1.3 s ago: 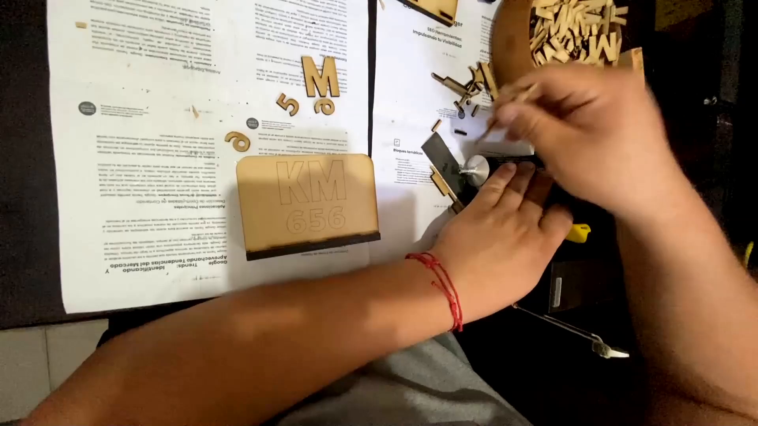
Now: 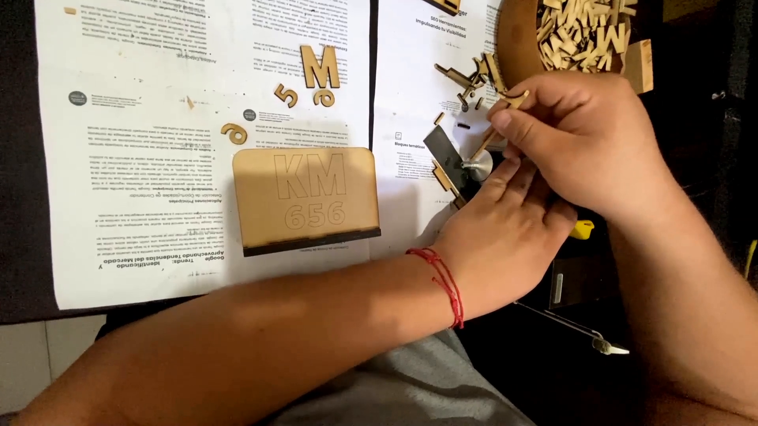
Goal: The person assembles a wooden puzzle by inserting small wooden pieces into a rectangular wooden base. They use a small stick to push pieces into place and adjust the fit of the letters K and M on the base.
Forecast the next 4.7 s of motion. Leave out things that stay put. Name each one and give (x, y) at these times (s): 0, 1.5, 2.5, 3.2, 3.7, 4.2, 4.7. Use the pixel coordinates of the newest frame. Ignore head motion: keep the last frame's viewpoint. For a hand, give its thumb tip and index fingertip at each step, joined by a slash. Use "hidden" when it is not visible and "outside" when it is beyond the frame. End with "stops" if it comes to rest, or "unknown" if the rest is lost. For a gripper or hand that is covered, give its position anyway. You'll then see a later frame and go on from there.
thin wooden stick: (497, 125) (535, 110) (495, 130) (490, 127) (489, 127) (484, 132) (492, 128)
left hand: (552, 229)/(565, 201) (558, 226)/(556, 212) (549, 230)/(558, 211) (551, 228)/(564, 204) (549, 229)/(556, 210) (546, 229)/(549, 218) (549, 232)/(555, 208)
right hand: (498, 113)/(497, 128) (556, 82)/(547, 85) (491, 115)/(489, 123) (487, 114)/(483, 127) (490, 111)/(484, 124) (482, 116)/(479, 128) (490, 125)/(478, 118)

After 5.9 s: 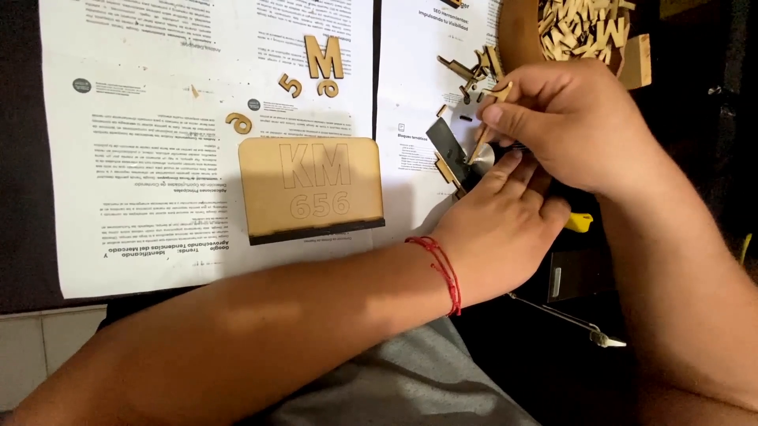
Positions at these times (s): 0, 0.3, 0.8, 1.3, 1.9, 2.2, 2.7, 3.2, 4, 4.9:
thin wooden stick: (488, 123) (486, 118) (477, 121) (490, 107) (483, 123) (482, 125) (481, 123) (478, 126) (488, 116) (487, 108)
right hand: (483, 111)/(488, 129) (485, 105)/(481, 114) (473, 112)/(466, 117) (489, 93)/(486, 103) (478, 110)/(475, 122) (480, 110)/(478, 126) (482, 106)/(478, 122) (478, 111)/(473, 127) (489, 98)/(485, 112) (483, 92)/(481, 105)

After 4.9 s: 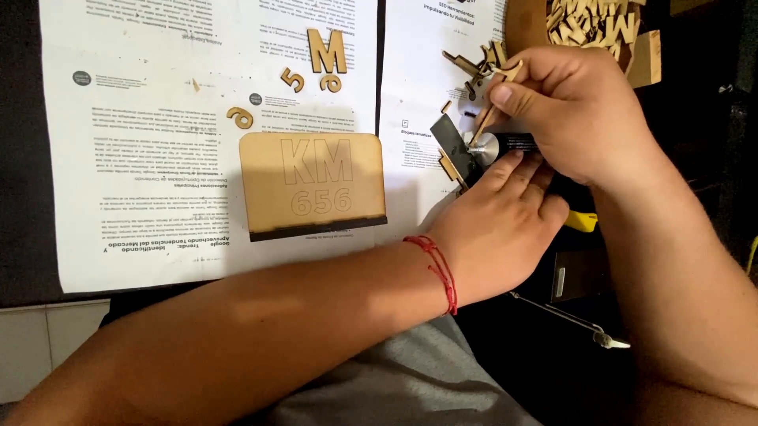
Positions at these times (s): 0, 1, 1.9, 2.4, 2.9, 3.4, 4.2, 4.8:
thin wooden stick: (494, 105) (490, 108) (492, 107) (485, 90) (494, 108) (491, 113) (524, 118) (488, 172)
left hand: (546, 220)/(547, 200) (543, 220)/(544, 206) (545, 222)/(547, 205) (543, 219)/(545, 206) (536, 219)/(542, 205) (539, 220)/(544, 198) (550, 229)/(557, 207) (506, 105)/(485, 101)
right hand: (490, 88)/(488, 103) (486, 93)/(485, 104) (489, 90)/(494, 105) (484, 78)/(484, 80) (493, 89)/(497, 106) (482, 104)/(489, 94) (519, 107)/(528, 101) (498, 201)/(496, 189)

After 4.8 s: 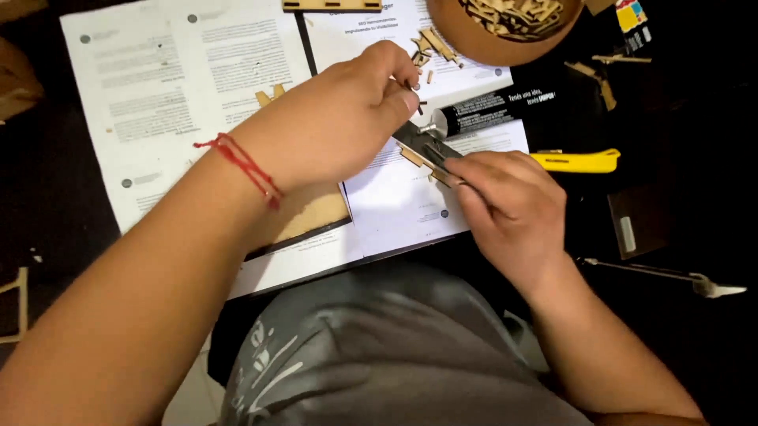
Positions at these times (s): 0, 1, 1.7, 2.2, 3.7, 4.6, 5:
thin wooden stick: (436, 151) (435, 142) (436, 138) (485, 115) (464, 236) (451, 242) (456, 248)
wooden letter K: hidden hidden hidden (447, 60) (386, 233) (383, 250) (387, 250)
left hand: (408, 92)/(406, 92) (420, 108)/(418, 105) (430, 118)/(426, 113) (424, 72)/(439, 32) (354, 275)/(369, 179) (353, 291)/(368, 194) (358, 294)/(371, 193)
right hand: (455, 175)/(448, 165) (448, 165)/(441, 155) (460, 163)/(443, 150) (498, 133)/(494, 122) (472, 249)/(497, 250) (469, 256)/(473, 255) (474, 257)/(473, 270)

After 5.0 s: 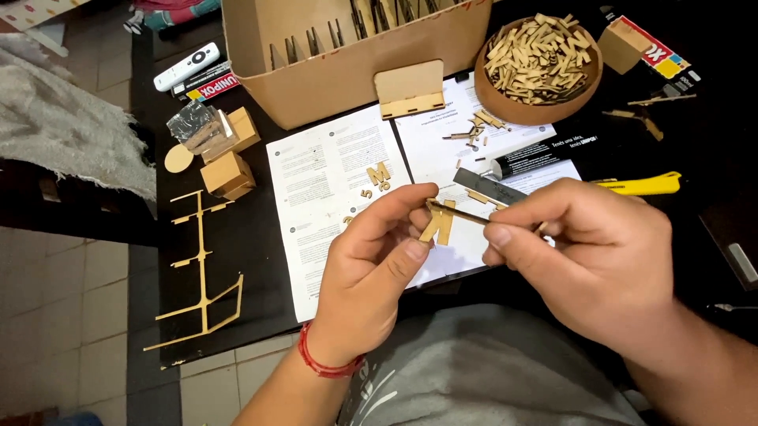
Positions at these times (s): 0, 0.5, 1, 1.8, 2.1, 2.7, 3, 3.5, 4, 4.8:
thin wooden stick: (483, 220) (478, 224) (478, 245) (483, 248) (483, 255) (499, 253) (506, 208) (494, 193) (466, 211) (469, 221)
wooden letter K: (439, 221) (437, 221) (436, 219) (442, 223) (443, 225) (434, 229) (438, 236) (352, 237) (351, 236) (377, 231)
left hand: (424, 242)/(429, 193) (420, 243)/(427, 193) (425, 245)/(420, 194) (432, 250)/(422, 201) (434, 254)/(423, 205) (427, 256)/(419, 205) (427, 262)/(422, 212) (350, 251)/(342, 216) (352, 254)/(352, 221) (380, 236)/(376, 213)
right hand: (495, 224)/(497, 234) (488, 231)/(494, 232) (488, 261)/(492, 257) (496, 261)/(500, 257) (499, 270)/(500, 267) (511, 265)/(517, 259) (523, 214)/(528, 212) (497, 200)/(496, 186) (468, 214)/(462, 209) (475, 226)/(469, 219)

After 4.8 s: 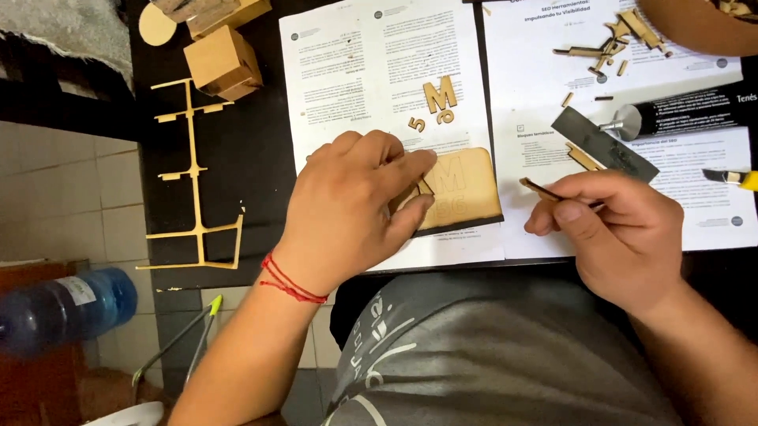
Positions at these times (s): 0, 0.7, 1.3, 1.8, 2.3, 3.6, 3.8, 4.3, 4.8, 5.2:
thin wooden stick: (557, 196) (453, 231) (454, 234) (450, 243) (462, 250) (470, 258) (453, 254) (476, 232) (441, 249) (493, 242)
wooden letter K: (423, 189) (418, 176) (412, 173) (408, 170) (408, 170) (412, 176) (412, 177) (402, 165) (406, 170) (408, 164)
left hand: (425, 196)/(426, 164) (420, 192)/(424, 137) (407, 164)/(408, 164) (396, 171)/(394, 167) (389, 177)/(392, 162) (412, 166)/(399, 176) (414, 175)/(402, 171) (369, 179)/(387, 151) (396, 168)/(396, 161) (356, 150)/(376, 144)
right hand: (566, 207)/(556, 192) (472, 221)/(455, 216) (469, 217)/(476, 229) (466, 225)/(473, 238) (475, 220)/(487, 237) (482, 220)/(507, 254) (473, 224)/(485, 241) (491, 197)/(498, 227) (462, 220)/(479, 238) (496, 208)/(515, 239)

